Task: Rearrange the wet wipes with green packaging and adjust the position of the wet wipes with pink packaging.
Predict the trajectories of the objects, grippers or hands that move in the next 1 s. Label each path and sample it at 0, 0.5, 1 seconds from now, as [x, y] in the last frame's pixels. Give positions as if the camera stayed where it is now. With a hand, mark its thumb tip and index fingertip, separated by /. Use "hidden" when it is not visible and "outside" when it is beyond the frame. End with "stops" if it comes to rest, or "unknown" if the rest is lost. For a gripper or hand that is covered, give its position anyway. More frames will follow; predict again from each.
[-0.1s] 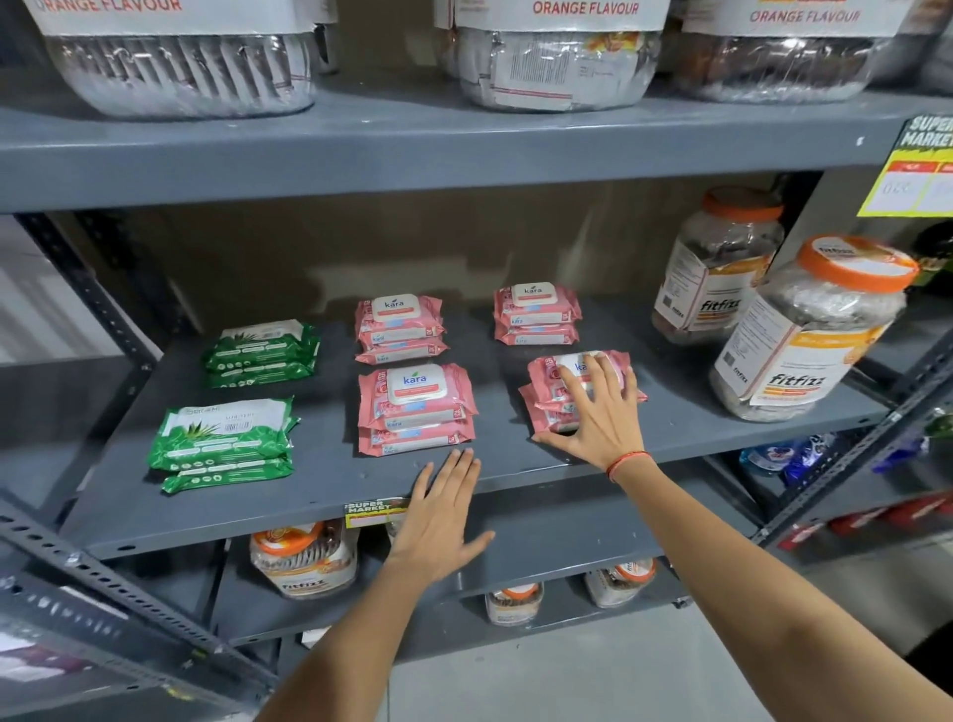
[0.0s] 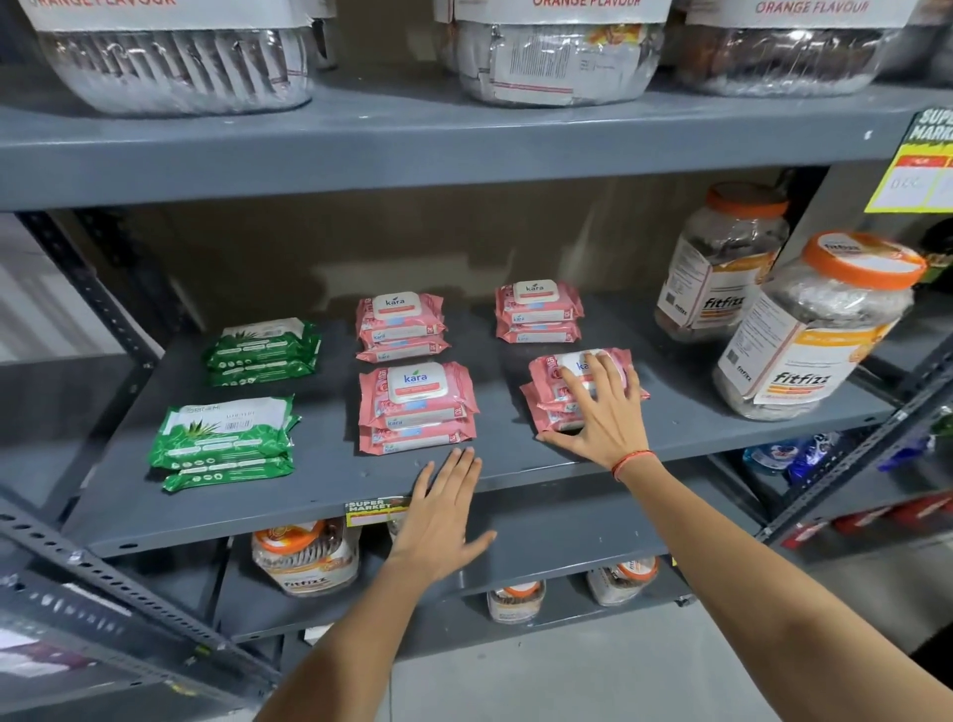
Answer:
left hand: [491, 529]/[466, 470] [493, 524]/[473, 455] [488, 487]/[481, 457]
right hand: [537, 422]/[564, 383] [539, 422]/[566, 382] [510, 450]/[527, 426]

